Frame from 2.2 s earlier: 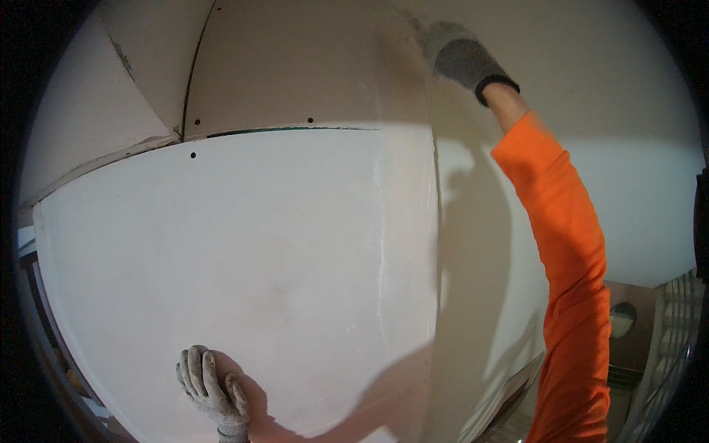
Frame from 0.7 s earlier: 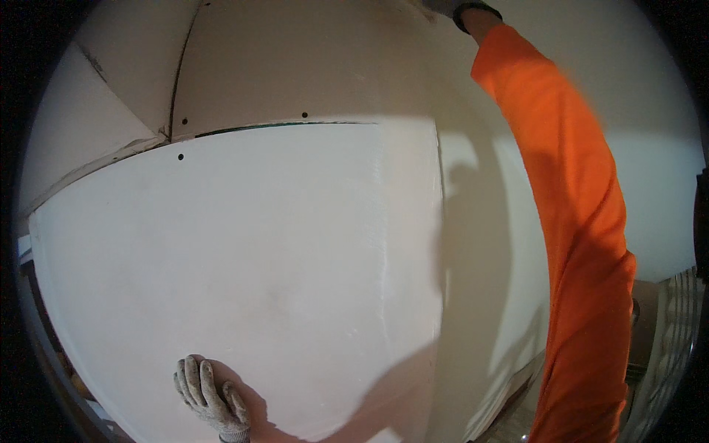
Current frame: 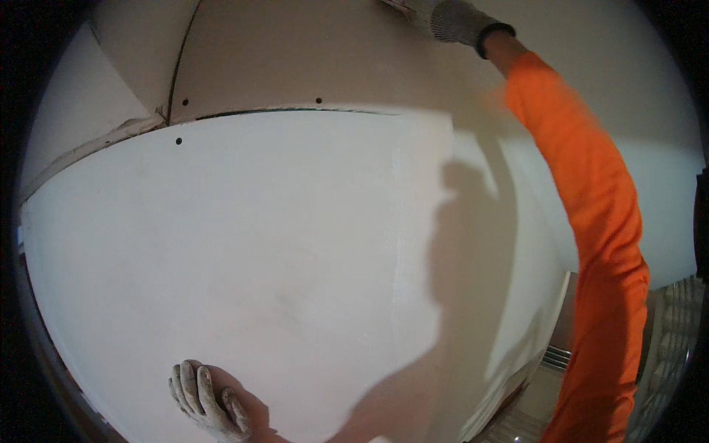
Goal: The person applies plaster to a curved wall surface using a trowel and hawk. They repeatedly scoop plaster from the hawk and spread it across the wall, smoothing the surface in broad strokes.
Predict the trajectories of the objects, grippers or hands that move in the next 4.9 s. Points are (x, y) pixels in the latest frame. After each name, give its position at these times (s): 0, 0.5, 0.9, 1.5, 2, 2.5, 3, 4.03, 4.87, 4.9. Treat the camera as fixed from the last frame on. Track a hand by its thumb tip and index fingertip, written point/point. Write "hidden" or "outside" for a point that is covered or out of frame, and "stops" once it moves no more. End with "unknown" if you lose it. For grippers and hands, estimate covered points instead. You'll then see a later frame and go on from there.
plaster-covered putty scraper: (397, 7) outside (426, 5) outside outside (404, 1) (416, 13) hidden hidden hidden

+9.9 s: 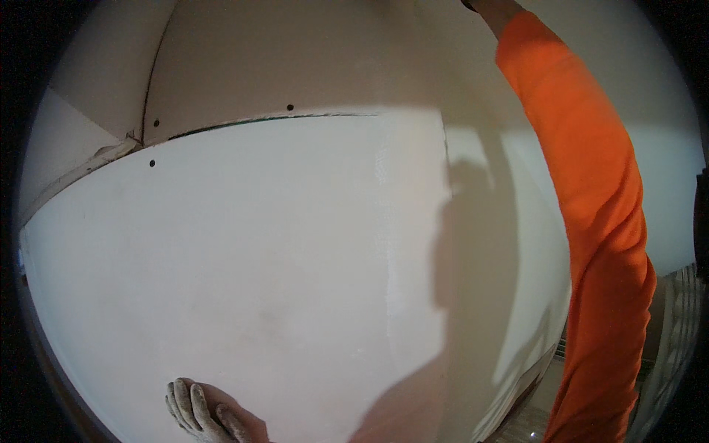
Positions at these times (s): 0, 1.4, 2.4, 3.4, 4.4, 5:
plaster-covered putty scraper: hidden (455, 18) (462, 26) (391, 2) hidden hidden
right hand: outside (441, 35)/(450, 34) (464, 50)/(469, 39) outside outside outside

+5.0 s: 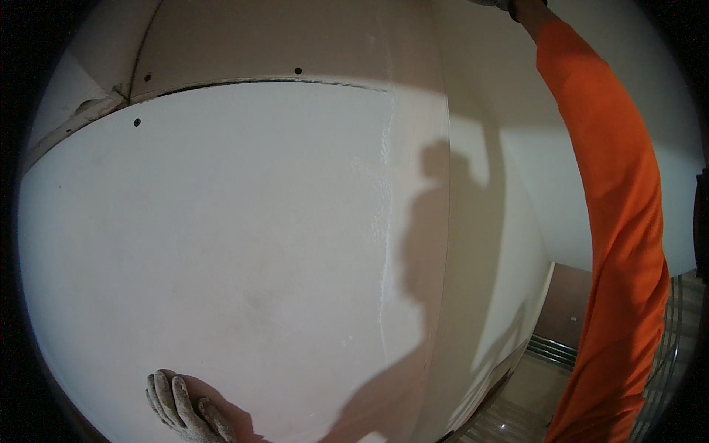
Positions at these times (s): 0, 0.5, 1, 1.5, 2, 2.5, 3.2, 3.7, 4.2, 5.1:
plaster-covered putty scraper: hidden (432, 26) outside outside outside outside outside outside outside outside
right hand: outside (462, 41)/(470, 35) outside outside outside outside outside outside outside outside

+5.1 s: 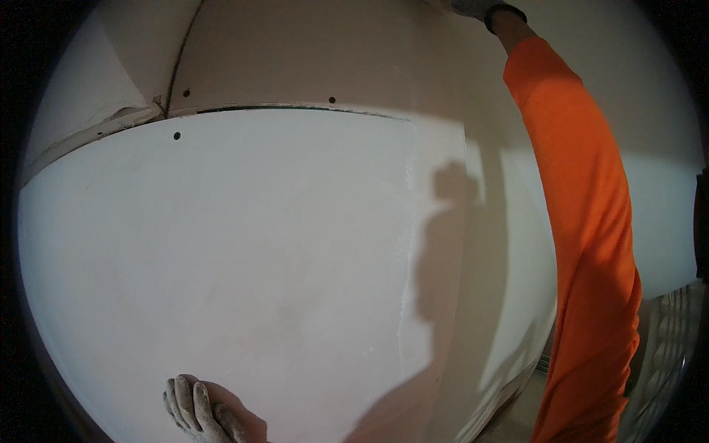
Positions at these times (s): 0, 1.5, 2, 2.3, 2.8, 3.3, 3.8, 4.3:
plaster-covered putty scraper: (439, 4) (485, 97) (438, 166) (460, 227) (439, 27) (448, 270) (517, 202) (465, 207)
left hand: (218, 406)/(198, 381) (216, 404)/(189, 380) (210, 402)/(194, 382) (220, 407)/(197, 382) (219, 410)/(194, 382) (209, 412)/(180, 383) (217, 405)/(194, 376) (213, 405)/(188, 379)
right hand: outside (492, 123)/(490, 95) (466, 212)/(454, 176) (504, 248)/(482, 219) (458, 35)/(455, 17) (487, 298)/(458, 277) (520, 249)/(515, 224) (460, 229)/(468, 199)

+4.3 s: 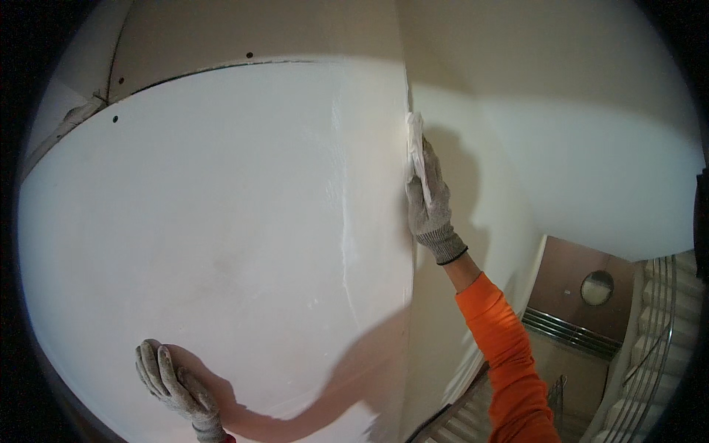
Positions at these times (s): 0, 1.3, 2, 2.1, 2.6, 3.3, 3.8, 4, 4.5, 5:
plaster-covered putty scraper: (417, 150) (399, 90) (414, 39) (386, 62) (416, 235) (388, 219) (451, 93) (370, 115) (405, 63) (351, 329)
left hand: (183, 371)/(159, 348) (179, 373)/(160, 345) (190, 372)/(167, 344) (187, 377)/(164, 348) (194, 383)/(173, 349) (194, 413)/(177, 391) (222, 419)/(205, 390) (217, 426)/(200, 400) (231, 421)/(219, 395) (236, 426)/(224, 401)
right hand: (412, 173)/(419, 141) (436, 122)/(408, 91) (450, 67)/(429, 43) (431, 99)/(409, 76) (452, 251)/(427, 223) (427, 241)/(396, 215) (459, 129)/(450, 106) (381, 165)/(374, 139) (438, 86)/(427, 66) (390, 345)/(367, 322)

